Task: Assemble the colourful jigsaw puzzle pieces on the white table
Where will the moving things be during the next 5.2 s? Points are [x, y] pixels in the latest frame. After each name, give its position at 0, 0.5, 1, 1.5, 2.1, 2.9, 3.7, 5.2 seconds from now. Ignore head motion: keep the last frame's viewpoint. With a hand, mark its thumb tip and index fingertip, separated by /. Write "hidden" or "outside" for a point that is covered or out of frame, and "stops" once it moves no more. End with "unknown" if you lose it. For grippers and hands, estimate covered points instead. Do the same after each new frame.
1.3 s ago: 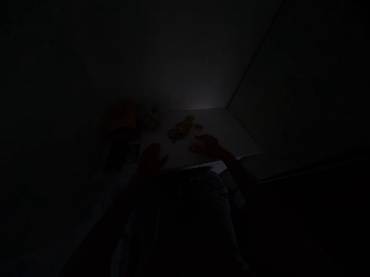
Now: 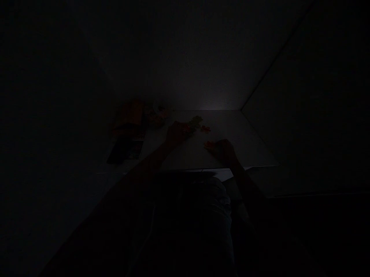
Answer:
orange-red puzzle piece: [208, 145] [209, 147] [210, 146] [210, 145] [210, 146] [210, 147] [205, 150] [200, 152]
orange patterned puzzle piece: [187, 129] [169, 145] [169, 148] [165, 145] [169, 149] [184, 146] [187, 151] [189, 151]
left hand: [185, 133]/[185, 128] [172, 152]/[167, 141] [173, 153]/[168, 142] [168, 147]/[166, 141] [172, 154]/[167, 144] [184, 155]/[179, 136] [189, 152]/[185, 148] [186, 155]/[190, 149]
right hand: [208, 149]/[211, 145] [208, 150]/[214, 145] [210, 149]/[214, 143] [211, 150]/[212, 144] [211, 151]/[211, 145] [210, 158]/[212, 144] [209, 154]/[206, 148] [197, 156]/[194, 150]

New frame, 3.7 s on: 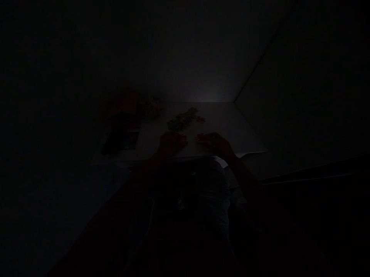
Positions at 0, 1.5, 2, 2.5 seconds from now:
right hand: [204, 143]/[202, 138] [193, 146]/[190, 140] [202, 147]/[196, 142] [199, 124]/[199, 119]

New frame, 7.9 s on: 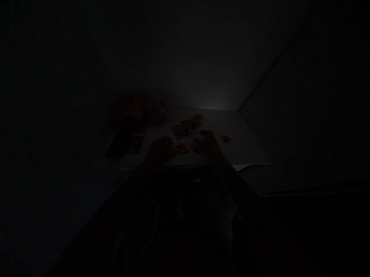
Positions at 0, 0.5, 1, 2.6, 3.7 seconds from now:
yellow and red puzzle piece: hidden hidden [196, 121] [247, 105] [222, 137]
right hand: [192, 138]/[199, 135] [189, 127]/[190, 127] [197, 123]/[197, 124] [260, 110]/[260, 118] [220, 138]/[225, 137]

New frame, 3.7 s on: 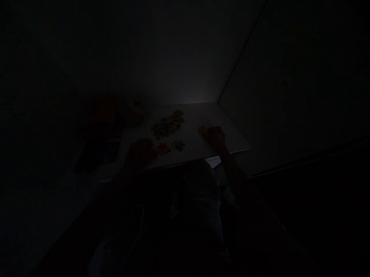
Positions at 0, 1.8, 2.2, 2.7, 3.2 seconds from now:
yellow and dark puzzle piece: hidden hidden hidden [175, 117] [199, 111]
right hand: [201, 132]/[207, 131] [181, 126]/[189, 125] [169, 127]/[175, 124] [172, 130]/[174, 102] [196, 127]/[202, 95]

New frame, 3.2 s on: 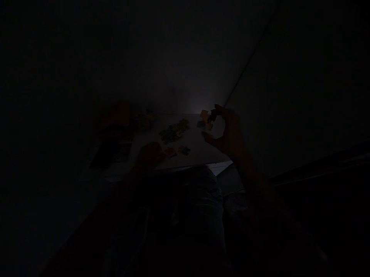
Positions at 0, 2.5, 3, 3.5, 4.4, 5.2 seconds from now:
yellow and dark puzzle piece: [208, 119] hidden [208, 136] stops
red, pink and blue puzzle piece: hidden hidden [183, 135] [193, 110] [182, 144] hidden

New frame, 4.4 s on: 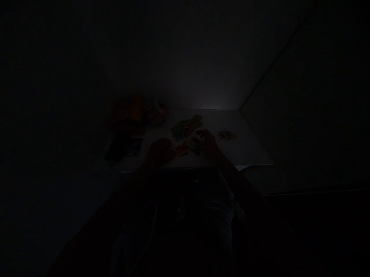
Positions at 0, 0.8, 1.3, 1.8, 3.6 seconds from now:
teal green puzzle piece: hidden hidden [199, 115] [203, 135] [200, 138]
right hand: [189, 136]/[193, 133] [184, 130]/[186, 123] [196, 122]/[203, 110] [202, 142]/[206, 130] [196, 144]/[197, 126]

